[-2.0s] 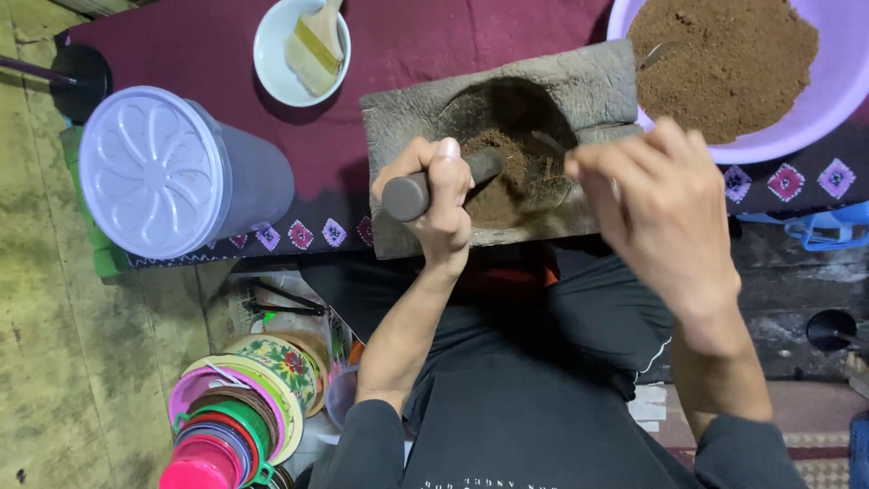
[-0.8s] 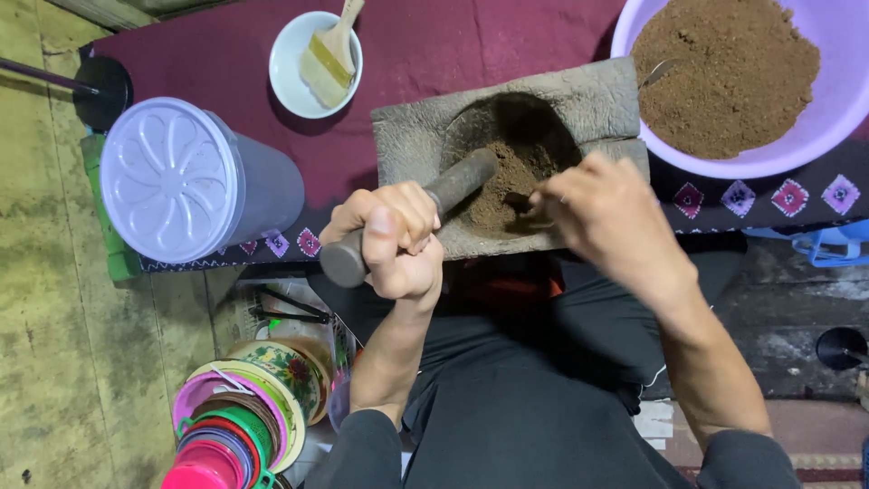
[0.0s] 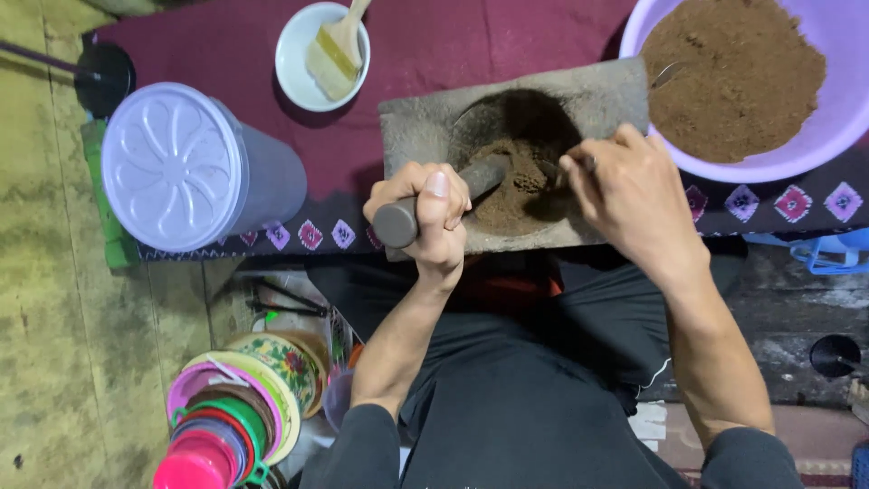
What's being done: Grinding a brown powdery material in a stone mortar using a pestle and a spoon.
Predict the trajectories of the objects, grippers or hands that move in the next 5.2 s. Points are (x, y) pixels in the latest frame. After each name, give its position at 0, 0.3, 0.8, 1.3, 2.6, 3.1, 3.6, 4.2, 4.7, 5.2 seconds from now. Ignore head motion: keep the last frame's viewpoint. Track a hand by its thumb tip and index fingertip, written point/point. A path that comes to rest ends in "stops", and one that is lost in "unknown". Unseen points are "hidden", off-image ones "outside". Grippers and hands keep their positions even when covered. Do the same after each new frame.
dark gray cylindrical pestle: (451, 194) (461, 175) (429, 230) (453, 233) (462, 232) (447, 232) (447, 181) (446, 229) (442, 209) (463, 215)
metal spoon: (565, 177) (558, 214) (545, 142) (546, 149) (548, 131) (560, 200) (532, 208) (521, 156) (546, 217) (535, 165)
left hand: (442, 176)/(444, 223) (458, 143)/(468, 188) (417, 228)/(422, 260) (454, 245)/(455, 258) (476, 230)/(464, 253) (451, 222)/(444, 257) (439, 150)/(450, 191) (446, 214)/(455, 243) (435, 197)/(446, 229) (495, 203)/(466, 243)
right hand: (562, 173)/(567, 170) (569, 208)/(568, 208) (545, 149)/(550, 140) (554, 150)/(556, 137) (552, 141)/(547, 141) (564, 201)/(572, 193) (548, 209)/(543, 206) (535, 157)/(531, 138) (554, 222)/(559, 209) (551, 169)/(550, 170)

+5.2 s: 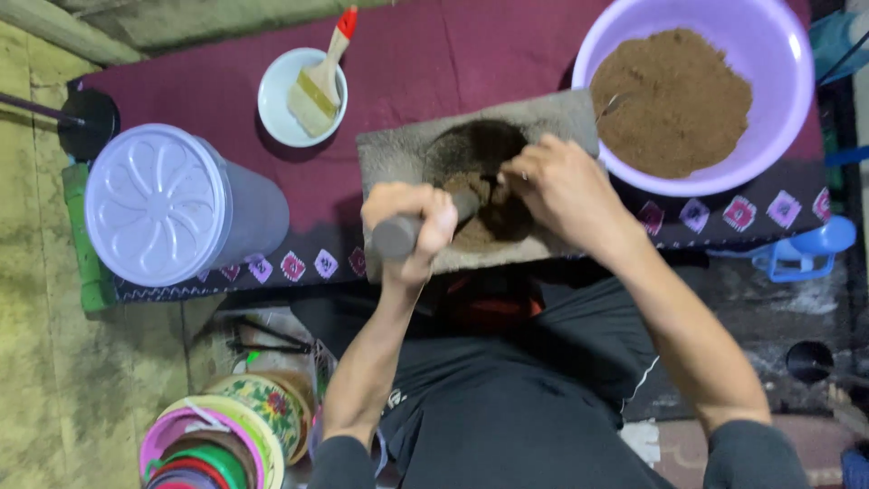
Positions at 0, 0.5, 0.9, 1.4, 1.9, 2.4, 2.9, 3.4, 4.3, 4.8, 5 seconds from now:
dark gray cylindrical pestle: (433, 219) (438, 216) (404, 240) (434, 254) (432, 205) (403, 227) (429, 254) (419, 199) (467, 237) (432, 249) (421, 227)
metal spoon: (500, 178) (524, 238) (519, 189) (507, 148) (507, 255) (521, 180) (504, 157) (513, 227) (529, 123) (504, 212) (506, 238)
left hand: (460, 205)/(438, 245) (444, 184)/(444, 231) (391, 227)/(397, 278) (434, 241)/(437, 281) (434, 171)/(441, 212) (404, 220)/(395, 262) (432, 248)/(437, 269) (407, 179)/(426, 207) (511, 236)/(481, 267) (454, 235)/(442, 267) (434, 202)/(427, 248)
right hand: (514, 181)/(514, 182) (540, 253)/(528, 246) (532, 190)/(528, 188) (514, 157)/(514, 158) (531, 274)/(508, 262) (531, 176)/(529, 176) (509, 163)/(511, 155) (519, 250)/(512, 235) (550, 123)/(542, 127) (517, 209)/(520, 215) (522, 241)/(518, 244)

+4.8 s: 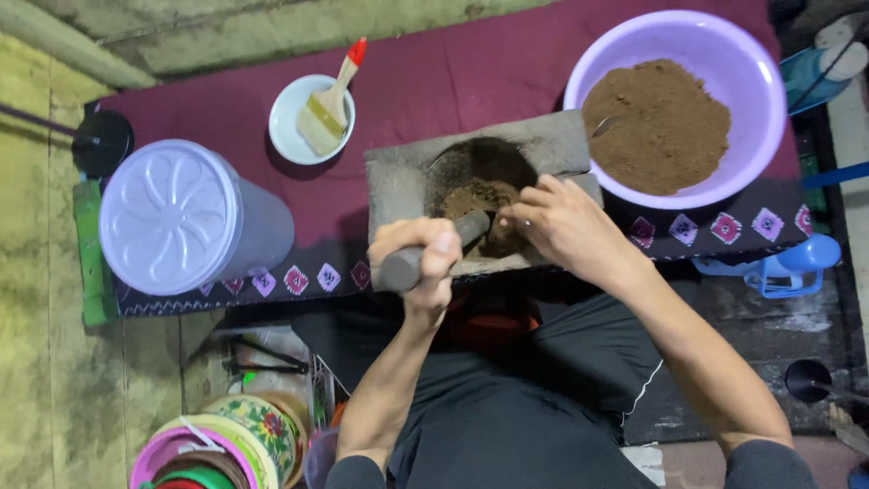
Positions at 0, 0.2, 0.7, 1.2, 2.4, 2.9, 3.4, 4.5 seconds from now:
dark gray cylindrical pestle: (439, 247) (429, 227) (442, 213) (450, 238) (438, 193) (419, 217) (390, 225) (437, 230)
metal spoon: (504, 221) (506, 244) (520, 233) (512, 179) (502, 232) (509, 150) (507, 226) (496, 161)
left hand: (460, 233)/(448, 265) (441, 203)/(434, 247) (458, 183)/(441, 228) (473, 237)/(452, 274) (449, 162)/(447, 204) (435, 202)/(423, 243) (378, 230)/(390, 267) (459, 219)/(453, 260)
right hand: (515, 218)/(518, 224) (521, 247)/(517, 250) (527, 231)/(525, 232) (523, 183)/(518, 182) (514, 228)/(509, 228) (524, 165)/(519, 161) (509, 227)/(507, 228) (512, 172)/(506, 169)

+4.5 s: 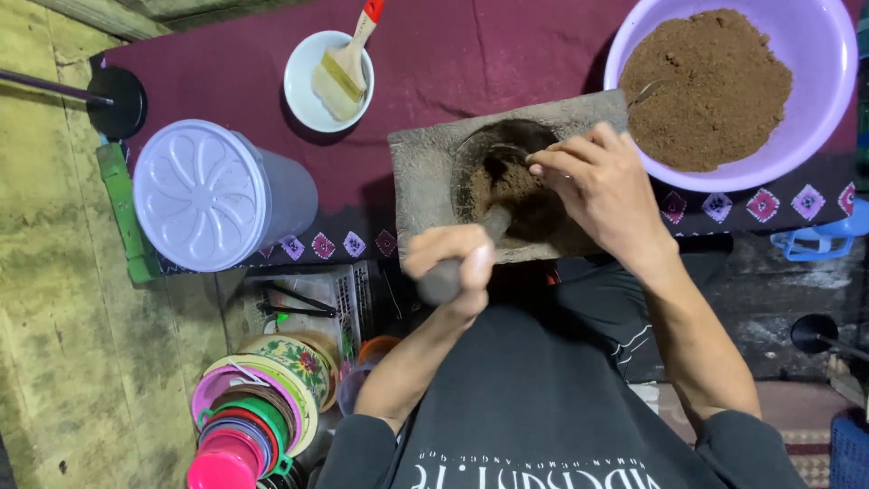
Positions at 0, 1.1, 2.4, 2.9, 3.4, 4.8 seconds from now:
dark gray cylindrical pestle: (468, 250) (481, 195) (498, 198) (485, 213) (486, 233) (477, 229)
metal spoon: (527, 158) (530, 253) (546, 250) (559, 183) (527, 191) (532, 156)
left hand: (491, 244)/(483, 276) (498, 160)/(498, 200) (525, 184)/(497, 227) (525, 212)/(486, 244) (505, 236)/(496, 256) (515, 231)/(486, 248)
right hand: (543, 170)/(537, 167) (546, 262)/(539, 259) (557, 264)/(551, 264) (573, 183)/(568, 183) (543, 193)/(543, 194) (541, 161)/(544, 154)

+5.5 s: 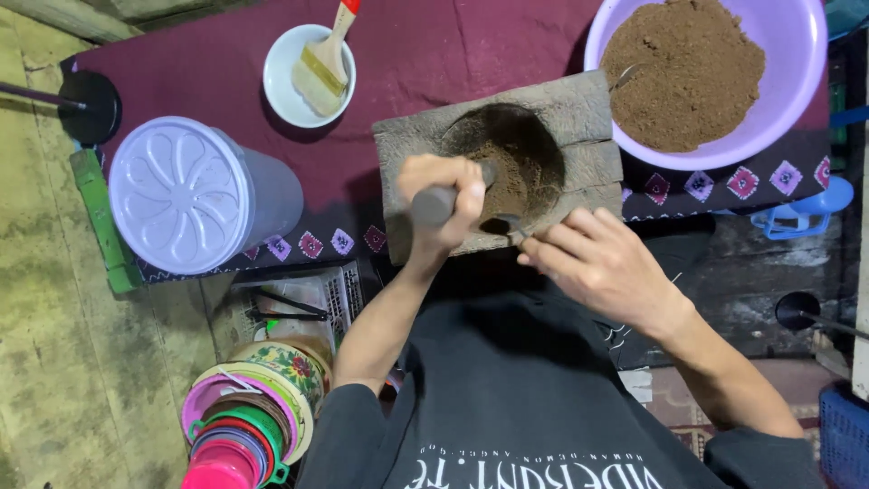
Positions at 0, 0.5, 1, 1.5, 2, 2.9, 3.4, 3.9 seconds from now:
dark gray cylindrical pestle: (459, 189) (447, 176) (463, 215) (439, 209) (442, 184) (428, 239) (456, 177) (448, 214)
metal spoon: (521, 235) (525, 190) (516, 124) (523, 223) (519, 205) (523, 208) (519, 228) (534, 145)
left hand: (489, 186)/(459, 220) (476, 165)/(448, 203) (492, 211)/(474, 242) (463, 201)/(447, 239) (463, 174)/(442, 211) (442, 233)/(427, 264) (474, 147)/(465, 190) (475, 226)/(450, 252)
right hand: (530, 252)/(529, 248) (535, 181)/(535, 184) (516, 132)/(524, 127) (532, 223)/(529, 221) (529, 203)/(526, 202) (530, 209)/(527, 206) (527, 236)/(526, 236) (545, 147)/(546, 144)

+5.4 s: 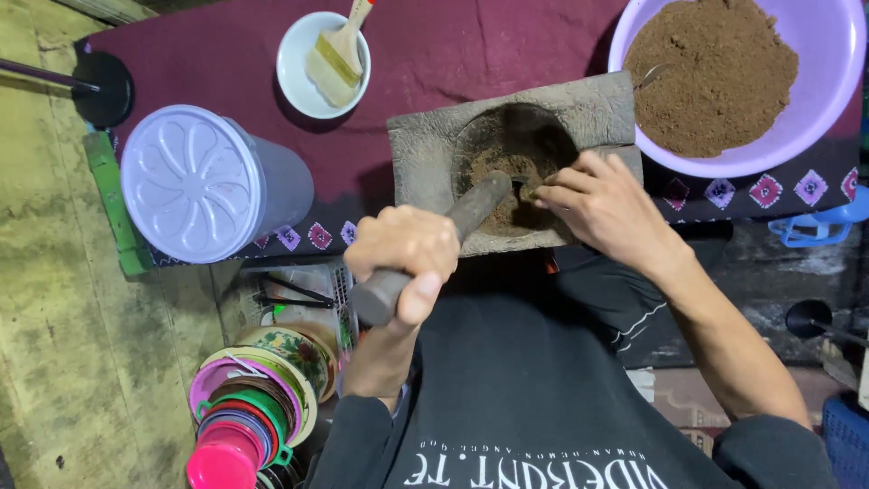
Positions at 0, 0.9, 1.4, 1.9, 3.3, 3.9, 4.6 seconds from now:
dark gray cylindrical pestle: (441, 238) (446, 228) (451, 219) (479, 192) (482, 184) (455, 214) (449, 231)
metal spoon: (534, 196) (547, 162) (538, 172) (546, 223) (550, 220) (547, 153) (534, 188)
left hand: (456, 276)/(437, 297) (447, 243)/(441, 271) (439, 229)/(440, 255) (499, 176)/(482, 213) (499, 169)/(483, 211) (479, 231)/(452, 264) (448, 234)/(443, 266)
right hand: (545, 199)/(542, 198) (566, 163)/(563, 165) (550, 174)/(547, 177) (559, 226)/(556, 225) (564, 233)/(557, 230) (558, 162)/(560, 164) (543, 187)/(541, 187)

